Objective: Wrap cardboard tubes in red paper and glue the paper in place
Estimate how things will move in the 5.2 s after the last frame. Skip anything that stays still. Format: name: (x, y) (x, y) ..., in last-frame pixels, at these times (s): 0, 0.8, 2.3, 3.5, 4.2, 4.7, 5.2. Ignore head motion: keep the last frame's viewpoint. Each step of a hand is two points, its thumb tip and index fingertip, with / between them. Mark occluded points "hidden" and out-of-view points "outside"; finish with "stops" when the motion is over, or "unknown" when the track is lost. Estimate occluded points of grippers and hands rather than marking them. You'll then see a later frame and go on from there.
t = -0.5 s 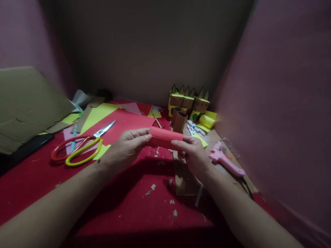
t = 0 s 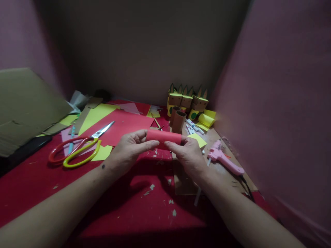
red paper-wrapped cardboard tube: (164, 139) (149, 126) (157, 150) stops
left hand: (162, 143)/(163, 133) (140, 129)/(143, 122) (134, 120)/(138, 121) (135, 123)/(136, 122) (139, 130)/(136, 134) (131, 122)/(128, 134) (133, 124)/(128, 129)
right hand: (162, 141)/(163, 137) (173, 139)/(172, 135) (173, 138)/(173, 142) (172, 145)/(176, 148) (173, 146)/(167, 148) (172, 150)/(180, 165) (175, 146)/(172, 151)

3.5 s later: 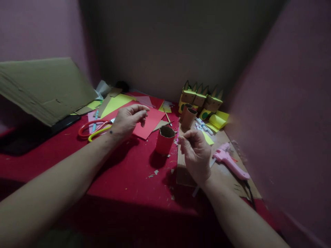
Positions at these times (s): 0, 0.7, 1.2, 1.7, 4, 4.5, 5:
left hand: (148, 113)/(149, 112) (151, 120)/(147, 123) (145, 111)/(141, 122) (146, 113)/(142, 117) unknown
right hand: (179, 137)/(182, 140) (180, 137)/(175, 138) (178, 140)/(184, 156) (182, 138)/(178, 142) (106, 184)/(106, 183) (137, 169)/(135, 166) (148, 174)/(143, 170)

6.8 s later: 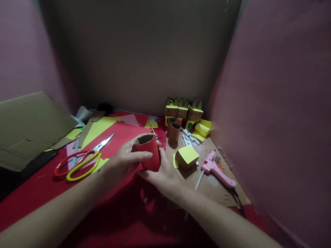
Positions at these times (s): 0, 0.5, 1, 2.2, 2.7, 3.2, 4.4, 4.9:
red paper-wrapped cardboard tube: (147, 152) (147, 151) (156, 120) (159, 125) stops
plain brown cardboard tube: (171, 125) (171, 125) (171, 125) (172, 117) (164, 133) (151, 158) (146, 171) (149, 171)
left hand: (154, 154)/(156, 139) (155, 147)/(149, 131) (163, 117)/(161, 112) (171, 117)/(168, 118) unknown
right hand: (139, 172)/(147, 146) (142, 173)/(152, 150) (138, 191)/(133, 189) (143, 182)/(136, 169) (153, 173)/(144, 158) (152, 164)/(152, 147) (149, 167)/(143, 156) (152, 164)/(147, 159)

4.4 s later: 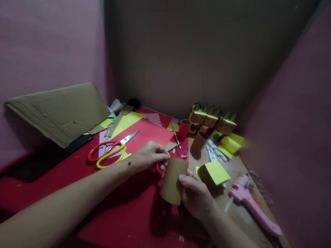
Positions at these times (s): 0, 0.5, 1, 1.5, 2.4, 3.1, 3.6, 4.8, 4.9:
plain brown cardboard tube: (174, 180) (176, 182) (178, 177) (174, 180) (164, 178) (164, 178) hidden hidden (170, 208)
curled yellow paper strip: (232, 144) (232, 144) (232, 144) (232, 144) (232, 144) (229, 142) (228, 143) (171, 177) (170, 175)
left hand: (171, 158)/(169, 163) (174, 159)/(169, 164) (171, 154)/(168, 156) (169, 153)/(166, 149) (164, 147)/(163, 146) (165, 143)/(162, 149) outside/(174, 222) unknown
right hand: (179, 178)/(170, 162) (181, 176)/(175, 167) (185, 171)/(173, 169) (172, 183)/(169, 166) (213, 160)/(209, 157) (228, 145)/(230, 141) (229, 147)/(232, 144) (176, 173)/(178, 186) (177, 171)/(182, 187)

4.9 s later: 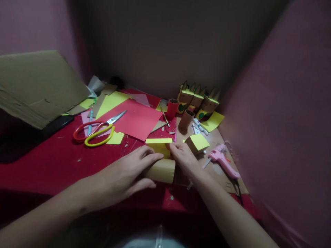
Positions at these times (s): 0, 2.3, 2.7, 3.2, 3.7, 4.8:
plain brown cardboard tube: (159, 170) (157, 168) (157, 160) (158, 158) (158, 156) (157, 155)
curled yellow paper strip: (159, 147) (159, 155) (158, 157) (158, 157) (158, 156) (158, 154)
left hand: (152, 180)/(164, 160) (153, 173)/(161, 162) (157, 159)/(158, 160) (158, 153)/(160, 153) (158, 149)/(156, 153) (157, 152)/(156, 148)
right hand: (164, 143)/(169, 155) (160, 174)/(161, 163) (163, 163)/(162, 159) (165, 157)/(162, 155) (164, 155)/(162, 158) (164, 151)/(160, 148)

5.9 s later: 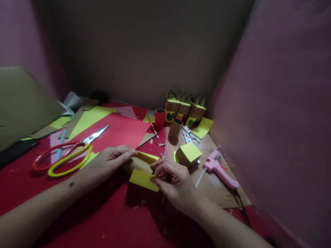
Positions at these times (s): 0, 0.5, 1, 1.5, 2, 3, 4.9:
plain brown cardboard tube: (141, 167) (134, 169) (135, 169) (137, 173) (137, 176) stops
curled yellow paper strip: (145, 176) (226, 95) (202, 131) stops
red and yellow handled scissors: (71, 154) (71, 154) (71, 154) (71, 154) (77, 148) (24, 157) (28, 169)
large red paper sheet: (119, 134) (119, 134) (119, 134) (119, 134) (119, 134) (122, 137) (121, 110)
left hand: (136, 152)/(135, 160) (136, 153)/(134, 160) (134, 153)/(134, 160) (126, 145)/(128, 147) (89, 149)/(89, 145) (78, 144)/(82, 141) (53, 112)/(89, 118)
right hand: (152, 179)/(154, 180) (234, 117)/(236, 116) (208, 137)/(205, 130) (146, 186)/(144, 162) (131, 151)/(132, 147) (130, 140)/(135, 140) (145, 134)/(150, 128)

